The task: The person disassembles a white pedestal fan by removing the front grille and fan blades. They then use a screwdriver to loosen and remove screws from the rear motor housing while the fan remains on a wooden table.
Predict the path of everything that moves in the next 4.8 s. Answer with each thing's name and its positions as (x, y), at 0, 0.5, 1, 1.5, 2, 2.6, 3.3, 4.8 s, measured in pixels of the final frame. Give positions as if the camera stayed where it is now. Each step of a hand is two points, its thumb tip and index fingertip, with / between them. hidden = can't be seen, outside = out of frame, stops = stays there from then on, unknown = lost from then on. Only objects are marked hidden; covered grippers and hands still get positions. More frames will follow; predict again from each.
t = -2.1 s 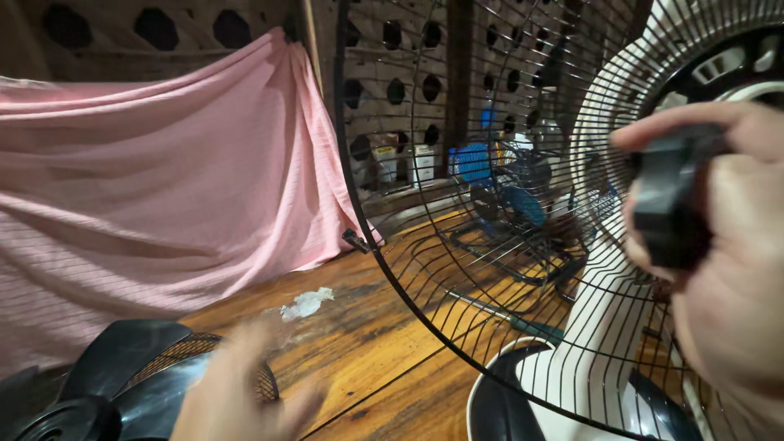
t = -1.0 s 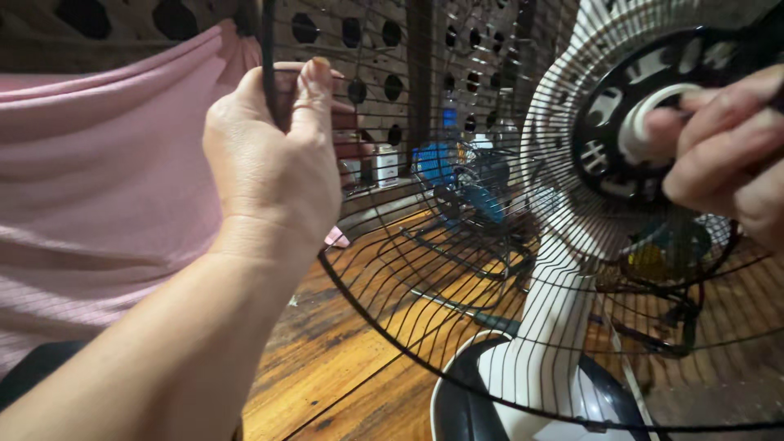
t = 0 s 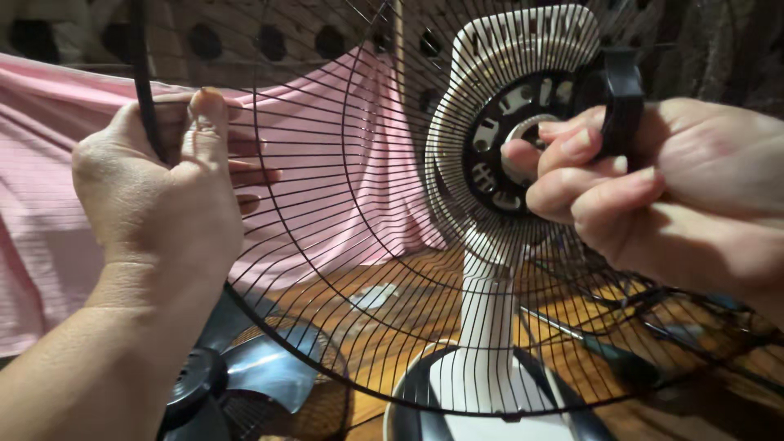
black wire fan grille: (521, 147) (525, 138) (496, 156) (512, 136) (497, 170) (471, 92) outside (211, 395)
black plastic locking nut: (621, 104) (624, 94) (548, 119) (542, 140) (552, 160) (634, 100) (335, 284) (225, 366)
left hand: (213, 88)/(215, 106) (245, 123)/(260, 132) (221, 123)/(222, 134) (199, 115)/(216, 146) (129, 161)/(154, 199) outside/(23, 201) unknown
right hand: (564, 133)/(526, 144) (557, 117)/(527, 128) (510, 127)/(474, 143) (557, 138)/(518, 162) (542, 139)/(527, 189) (579, 64)/(531, 134) (263, 274)/(256, 261) (234, 368)/(239, 358)

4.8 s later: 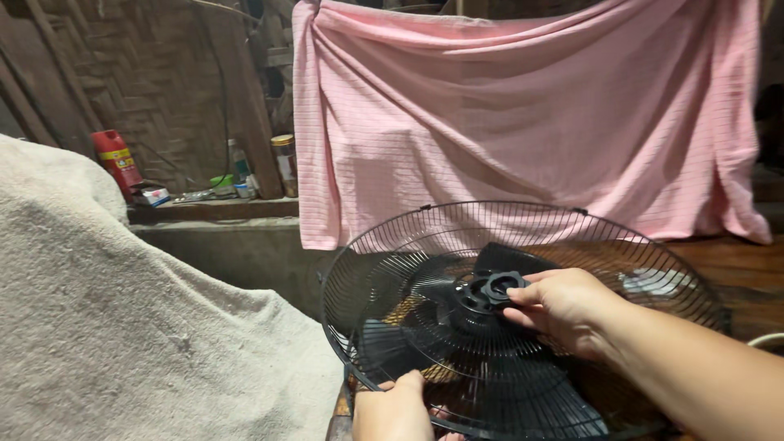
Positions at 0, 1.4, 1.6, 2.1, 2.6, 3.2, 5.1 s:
black wire fan grille: (502, 306) (487, 306) (478, 302) stops
left hand: (416, 378)/(416, 389) (504, 363)/(488, 314) (520, 360)/(500, 306) (560, 291)/(547, 284) (716, 340)/(691, 326) (741, 373)/(723, 353) outside/(586, 419)
right hand: (513, 291)/(511, 284) (544, 336)/(559, 335) (548, 342)/(564, 332) (570, 298)/(573, 290) (737, 328)/(715, 313) outside outside

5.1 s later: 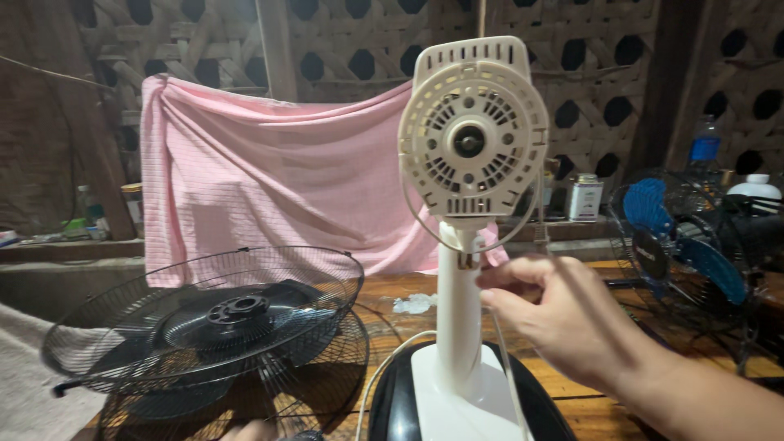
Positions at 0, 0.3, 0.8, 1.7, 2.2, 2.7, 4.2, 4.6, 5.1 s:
dark gray rag: (306, 436) (424, 317) (535, 302) (538, 242) (549, 252) (535, 318) (670, 348) (683, 418) (647, 439)
green-handled screwdriver: hidden hidden hidden (668, 406) (668, 406) hidden hidden (715, 434) (713, 429)
left hand: (313, 435)/(306, 411) (406, 302)/(402, 272) (404, 235)/(413, 212) (437, 166)/(446, 131) (432, 182)/(429, 139) (422, 199)/(415, 191) (645, 312)/(615, 301) (650, 374)/(618, 361) (616, 386)/(579, 371)
right hand: (482, 296)/(479, 287) (470, 250)/(437, 271) (557, 266)/(523, 261) (550, 152)/(512, 175) (552, 158)/(521, 183) (553, 269)/(530, 280) (668, 360)/(637, 345) outside/(677, 427) outside

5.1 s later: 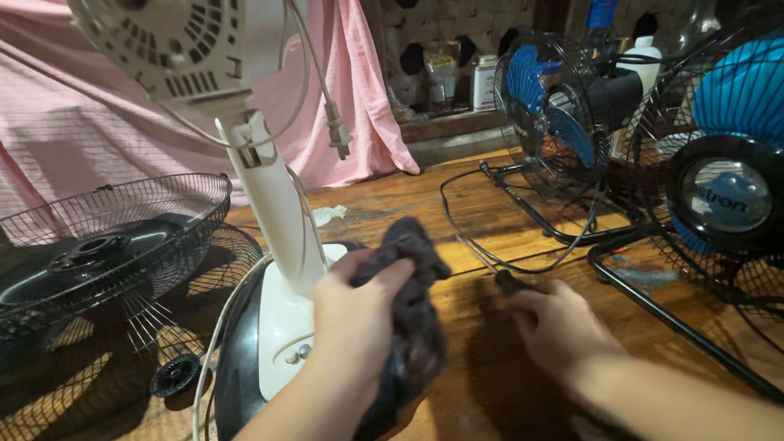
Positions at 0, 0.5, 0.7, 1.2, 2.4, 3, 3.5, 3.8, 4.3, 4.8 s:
dark gray rag: (408, 300) (229, 350) (205, 379) hidden hidden hidden hidden hidden hidden hidden
green-handled screwdriver: (508, 284) (283, 224) hidden hidden (98, 79) (44, 107) (104, 129) outside outside outside
white pedestal fan body: (251, 149) (251, 149) (251, 149) (251, 149) (167, 128) (80, 119) (73, 123) (19, 116) stops
left hand: (403, 260)/(387, 253) (229, 344)/(212, 336) (231, 351)/(220, 344) (212, 355)/(211, 348) (200, 52)/outside (205, 55)/(253, 6) (223, 64)/(249, 12) outside outside outside
right hand: (515, 313)/(508, 302) (330, 271)/(352, 172) (81, 220)/(114, 120) outside (216, 83)/(251, 35) (175, 80)/(209, 56) (207, 131)/(247, 89) (16, 178)/(63, 37) (39, 364)/outside unknown

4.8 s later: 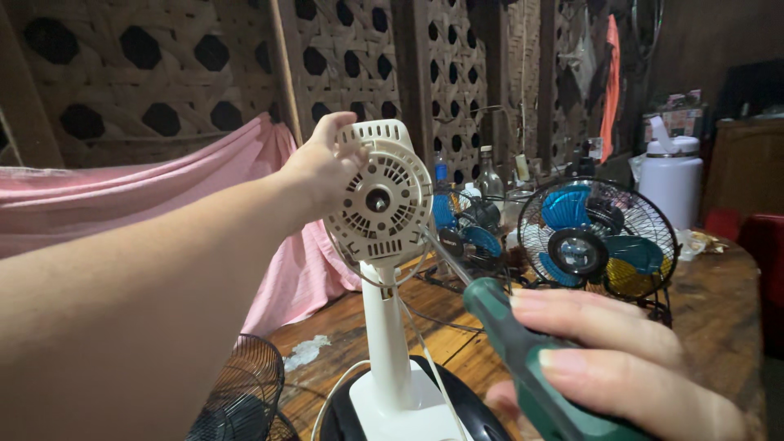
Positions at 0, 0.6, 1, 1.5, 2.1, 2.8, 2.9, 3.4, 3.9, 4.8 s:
green-handled screwdriver: (514, 343) (497, 277) (478, 252) (483, 284) (476, 270) (512, 247) (511, 236) (506, 248) (498, 235) (519, 234)
left hand: (367, 153)/(357, 119) (362, 158)/(357, 126) (361, 160)/(357, 126) (364, 158)/(358, 127) (362, 160)/(357, 126) (365, 160)/(358, 126) (364, 160)/(356, 127) (365, 159)/(355, 128) (375, 174)/(359, 128) (367, 177)/(353, 128)
right hand: (518, 399)/(549, 339) (473, 307)/(523, 249) (465, 278)/(489, 215) (457, 301)/(486, 246) (460, 300)/(484, 235) (476, 275)/(521, 221) (470, 260)/(530, 205) (469, 252)/(523, 214) (464, 240)/(510, 264) (542, 222)/(499, 229)

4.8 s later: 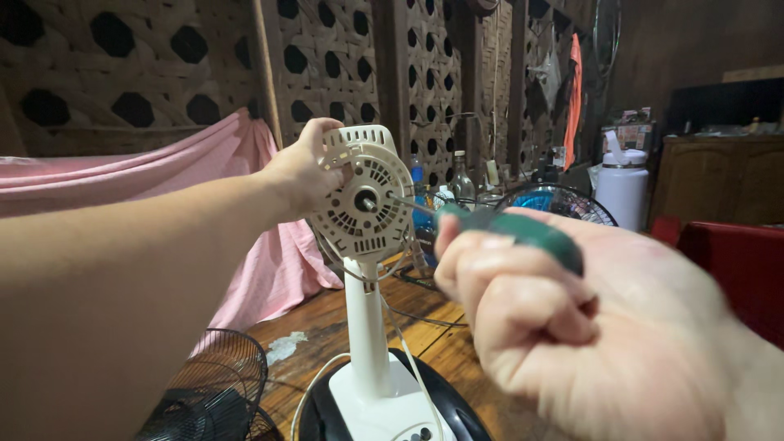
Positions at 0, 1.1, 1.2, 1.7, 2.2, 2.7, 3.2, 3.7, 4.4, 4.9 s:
green-handled screwdriver: (490, 230) (489, 217) (485, 225) (486, 232) (494, 229) (494, 232) (479, 229) (480, 247) (480, 250) (486, 257)
left hand: (350, 176)/(337, 128) (353, 180)/(346, 132) (353, 181)/(346, 132) (355, 181)/(344, 134) (393, 172)/(380, 199) (437, 178)/(448, 207) (429, 181)/(433, 205) (425, 191)/(432, 208) (429, 190)/(429, 217) (432, 195)/(435, 221)
right hand: (510, 220)/(473, 225) (533, 211)/(486, 235) (523, 198)/(480, 242) (494, 231)/(459, 225) (496, 223)/(474, 213) (499, 220)/(428, 217) (509, 199)/(424, 235) (517, 200)/(438, 248) (523, 212)/(451, 260) (534, 202)/(447, 258)

